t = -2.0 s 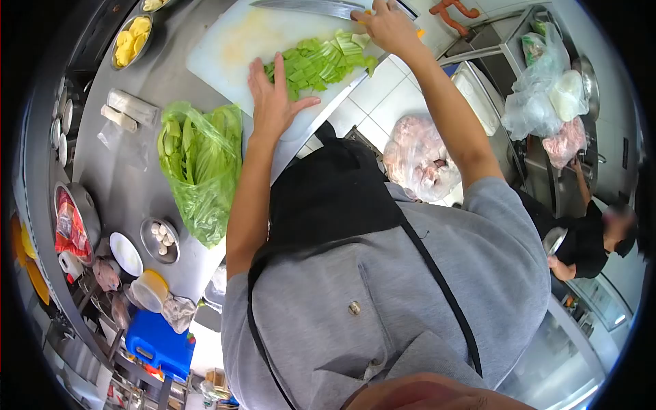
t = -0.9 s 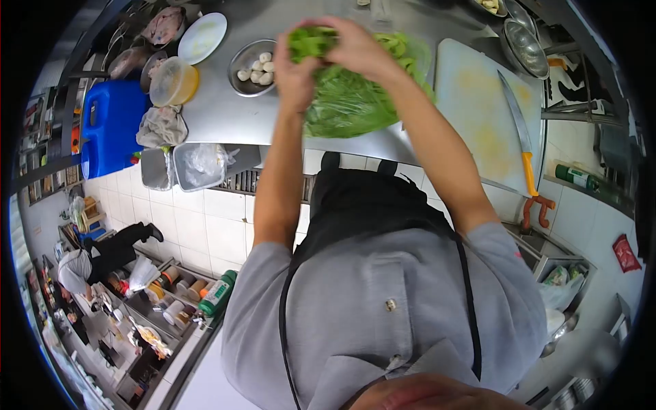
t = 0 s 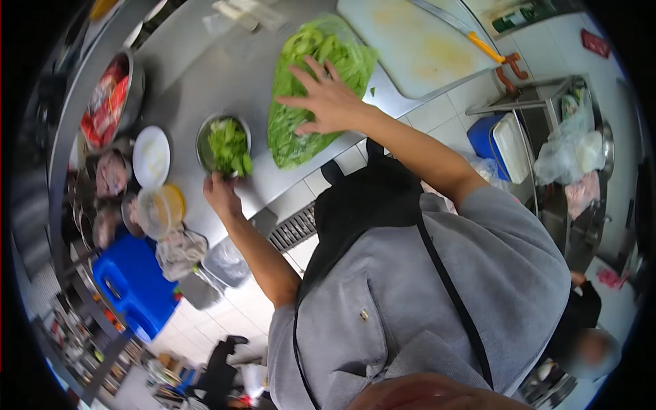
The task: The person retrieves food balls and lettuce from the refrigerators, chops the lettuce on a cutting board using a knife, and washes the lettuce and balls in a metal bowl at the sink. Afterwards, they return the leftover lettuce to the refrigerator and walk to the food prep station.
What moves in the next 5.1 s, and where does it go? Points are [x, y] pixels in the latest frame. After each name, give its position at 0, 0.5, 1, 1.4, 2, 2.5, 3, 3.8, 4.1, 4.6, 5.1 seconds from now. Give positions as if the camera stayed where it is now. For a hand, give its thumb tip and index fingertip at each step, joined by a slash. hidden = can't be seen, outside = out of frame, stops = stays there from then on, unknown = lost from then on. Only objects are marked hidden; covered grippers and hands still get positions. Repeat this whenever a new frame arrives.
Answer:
chopped lettuce: [229, 147] [347, 135] [505, 180] [541, 199] [564, 249] [574, 237] [587, 214] stops
small metal bowl with food balls: [223, 146] [336, 124] [501, 168] [539, 192] [563, 243] [573, 231] [585, 209] stops
left hand: [219, 168]/[219, 164] [325, 141]/[326, 140] [507, 172]/[506, 168] [545, 190]/[544, 189] [566, 245]/[566, 244] [575, 235]/[576, 233] [586, 211]/[586, 210] stops
right hand: [301, 117]/[282, 93] [430, 141]/[433, 127] [494, 225]/[493, 223] [472, 277]/[474, 278] [507, 299]/[507, 298] [581, 244]/[584, 242] [583, 218]/[584, 214] [590, 210]/[592, 207] stops

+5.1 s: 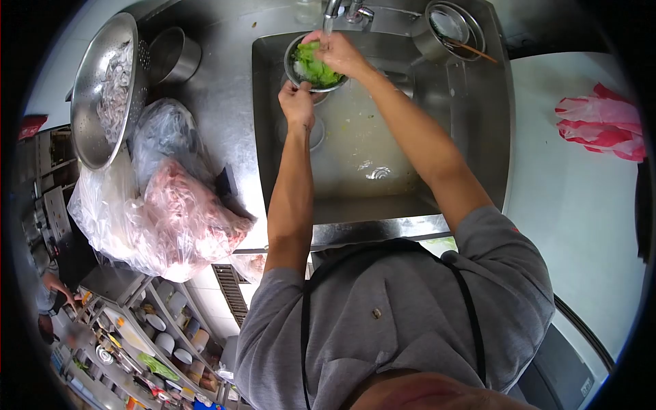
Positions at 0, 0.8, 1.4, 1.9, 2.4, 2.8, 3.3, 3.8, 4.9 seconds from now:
chopped lettuce: [316, 66] hidden hidden hidden [414, 109] [383, 106] [389, 116] [377, 94] [375, 112]
small metal bowl with food balls: [316, 63] [306, 47] [328, 90] [371, 101] [404, 104] [396, 100] [388, 100] [377, 101] [364, 110]
left hand: [309, 79]/[310, 75] [313, 60]/[309, 63] [360, 92]/[349, 79] [399, 113]/[388, 98] [391, 100]/[387, 97] [371, 105]/[366, 112] [362, 108]/[357, 116] [358, 113]/[355, 121] [344, 124]/[340, 131]
right hand: [318, 51]/[306, 40] [300, 56]/[304, 44] [356, 83]/[355, 74] [392, 110]/[393, 99] [436, 88]/[424, 79] [388, 73]/[381, 72] [383, 104]/[379, 94] [386, 102]/[380, 91] [380, 92]/[377, 84]

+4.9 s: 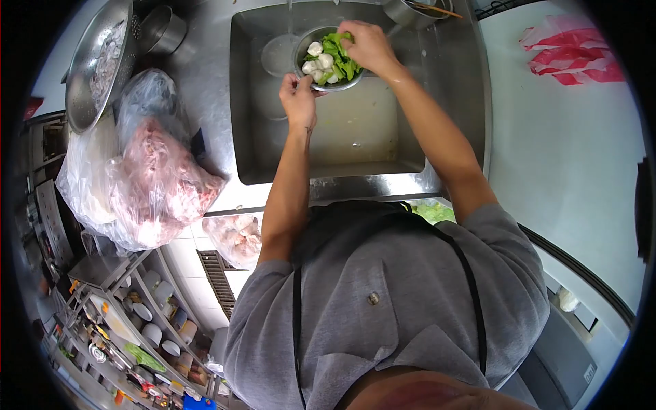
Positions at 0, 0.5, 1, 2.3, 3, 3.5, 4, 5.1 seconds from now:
chopped lettuce: [338, 58] [308, 54] [309, 49] hidden hidden [229, 340] [157, 350] [116, 341]
small metal bowl with food balls: [328, 58] [312, 55] [302, 53] [289, 102] [227, 285] [231, 343] [159, 352] [116, 341]
left hand: [310, 72]/[306, 78] [295, 70]/[292, 74] [284, 70]/[281, 75] [311, 128]/[303, 127] [236, 307]/[235, 305] [235, 354]/[238, 356] [239, 359]/[242, 356] [162, 366]/[162, 365]
right hand: [342, 40]/[339, 33] [314, 62]/[310, 56] [317, 36]/[315, 32] [272, 134]/[269, 108] [222, 283]/[213, 275] [224, 338]/[224, 335] [154, 354]/[154, 353] [156, 320]/[158, 317]

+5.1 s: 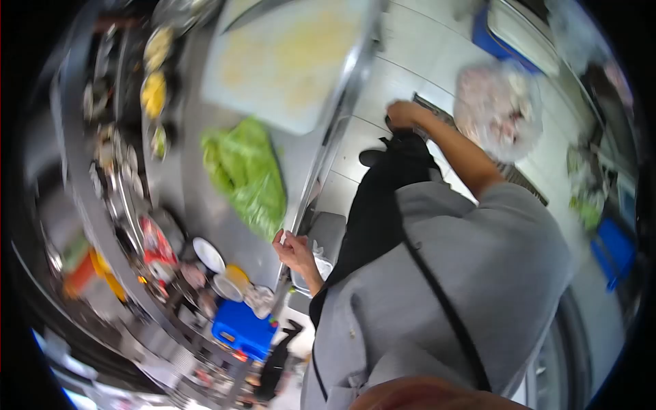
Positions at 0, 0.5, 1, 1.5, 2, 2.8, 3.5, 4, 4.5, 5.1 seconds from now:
white plate: hidden hidden hidden hidden [390, 158] [224, 244] [232, 246] [238, 247] [226, 244] [213, 240]
white paper napkin: hidden hidden hidden [158, 379] [155, 368] [221, 249] hidden hidden [227, 244] hidden
white bowl: hidden hidden hidden hidden hidden hidden [282, 204] [276, 204] [340, 263] [209, 263]
left hand: [290, 232]/[286, 231] [320, 262]/[317, 255] [342, 273]/[335, 270] [199, 355]/[196, 356] [156, 379]/[153, 381] [244, 247]/[239, 245] [240, 235]/[229, 235] [245, 237]/[237, 234] [243, 258]/[237, 256] [225, 257]/[229, 244]
right hand: [384, 119]/[390, 117] [331, 61]/[335, 61] [310, 109]/[311, 103] [345, 97]/[344, 89] [415, 155]/[415, 141] [244, 232]/[245, 228] [346, 171]/[347, 169] [284, 204]/[288, 194] [373, 244]/[364, 226] [223, 244]/[221, 225]

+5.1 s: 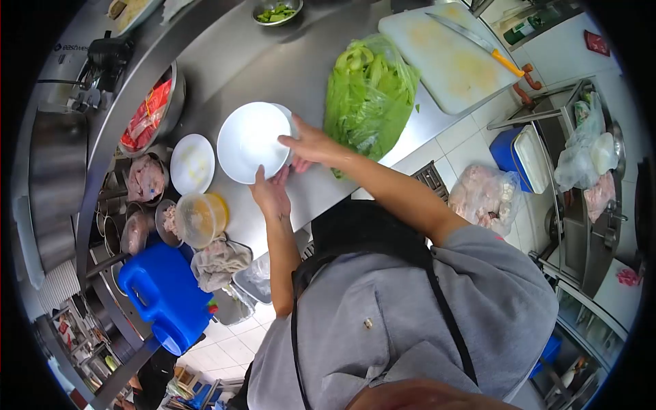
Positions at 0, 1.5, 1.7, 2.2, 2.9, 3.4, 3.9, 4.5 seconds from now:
green plastic bag of lettuce: [370, 97] [451, 216] [485, 265] [531, 301] [559, 348] [580, 369] [579, 370] hidden
white plate: [284, 123] [228, 60] stops
white bowl: [254, 142] [218, 56] stops
left hand: [253, 165]/[258, 157] [451, 210]/[453, 206] [491, 258]/[499, 249] [527, 290]/[524, 285] [560, 343]/[566, 343] [569, 348]/[575, 347] [513, 311]/[503, 312] [476, 308]/[470, 308]
right hand: [288, 138]/[292, 122] [499, 214]/[498, 207] [520, 265]/[519, 261] [553, 318]/[554, 316] [562, 346]/[562, 344] [581, 377]/[581, 375] [555, 315]/[556, 311] [544, 276]/[544, 269]

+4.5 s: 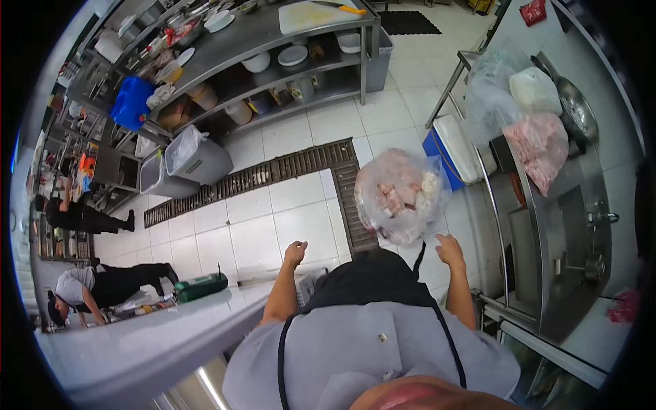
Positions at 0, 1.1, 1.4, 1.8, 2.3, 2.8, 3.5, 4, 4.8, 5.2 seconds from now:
empty small metal bowl: outside outside outside outside [254, 3] [193, 75] [127, 211] [113, 203] [101, 180] [92, 168]
left hand: [306, 239]/[304, 242] [235, 154]/[238, 157] [237, 135]/[239, 139] [292, 137]/[294, 144] [246, 145]/[247, 153] [190, 178]/[193, 183] [129, 222]/[129, 224] [111, 211]/[110, 213] [99, 183]/[98, 184] [89, 174]/[89, 172]
right hand: [439, 245]/[439, 233] [269, 15]/[270, 16] outside outside [258, 8]/[258, 7] [196, 67]/[196, 68] [124, 197]/[123, 198] [122, 182]/[123, 181] [107, 172]/[108, 169] [94, 158]/[94, 156]

